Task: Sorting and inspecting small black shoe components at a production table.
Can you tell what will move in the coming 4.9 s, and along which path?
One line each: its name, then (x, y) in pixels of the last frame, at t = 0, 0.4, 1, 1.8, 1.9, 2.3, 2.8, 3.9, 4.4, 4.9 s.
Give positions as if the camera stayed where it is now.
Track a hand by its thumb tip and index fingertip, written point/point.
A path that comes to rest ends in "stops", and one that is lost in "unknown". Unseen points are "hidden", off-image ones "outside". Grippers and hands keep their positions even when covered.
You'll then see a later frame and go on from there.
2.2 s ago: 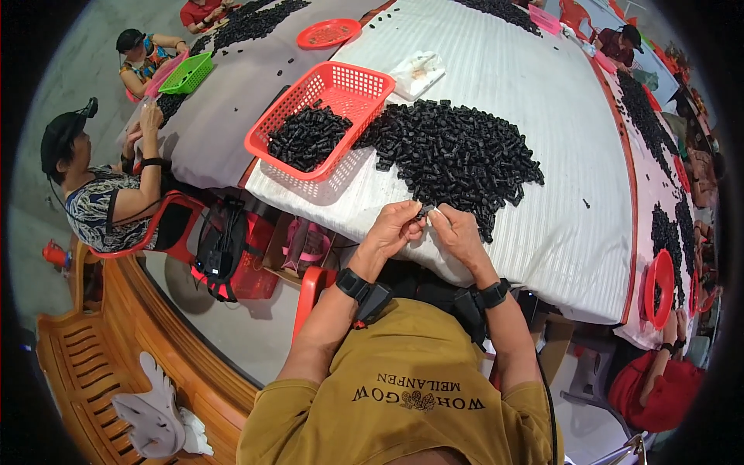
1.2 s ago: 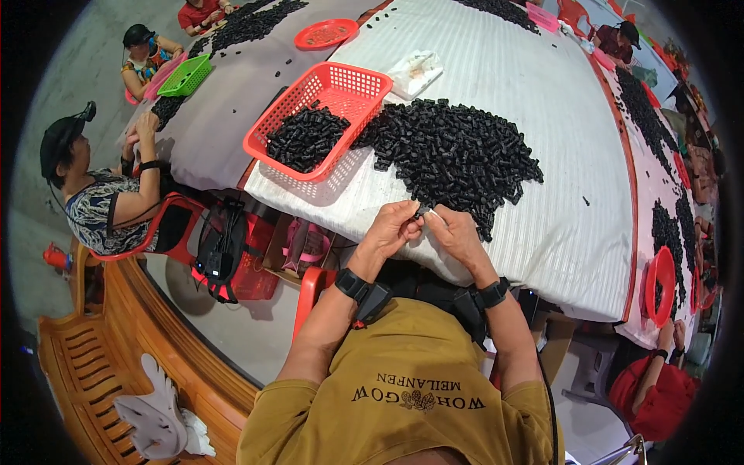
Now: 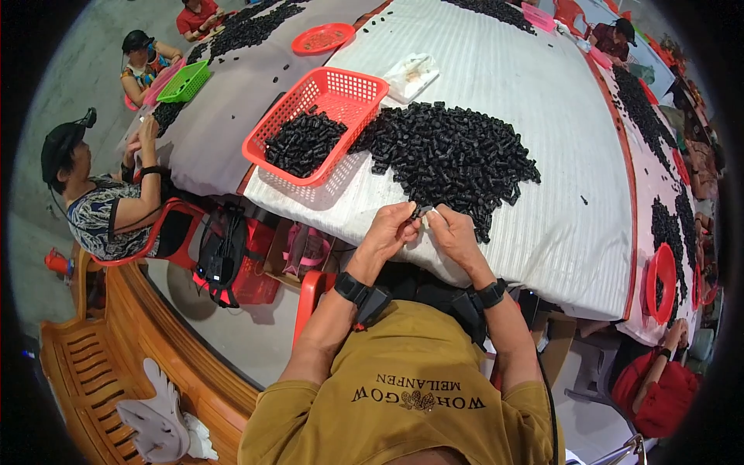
left hand: (411, 201)/(416, 213) (311, 140)/(314, 139) (377, 172)/(377, 164) (409, 200)/(419, 207) (410, 202)/(419, 208) (414, 202)/(420, 209) (420, 209)/(424, 217) stops

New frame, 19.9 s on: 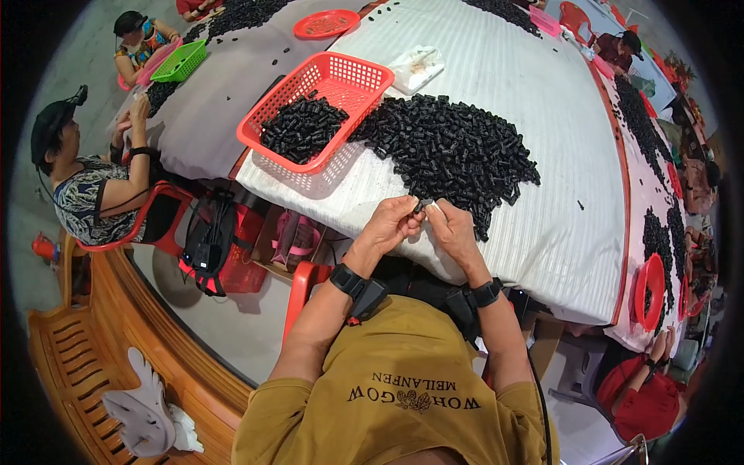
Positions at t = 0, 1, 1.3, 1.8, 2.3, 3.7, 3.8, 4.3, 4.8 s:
small black shoe component: (420, 207) (419, 207) (419, 207) (419, 207) (375, 164) hidden hidden hidden hidden
left hand: (415, 198)/(420, 208) (413, 198)/(418, 209) (413, 198)/(419, 209) (412, 198)/(418, 208) (367, 160)/(372, 168) (400, 169)/(395, 163) (398, 169)/(393, 163) (416, 195)/(424, 195) (416, 198)/(425, 207)

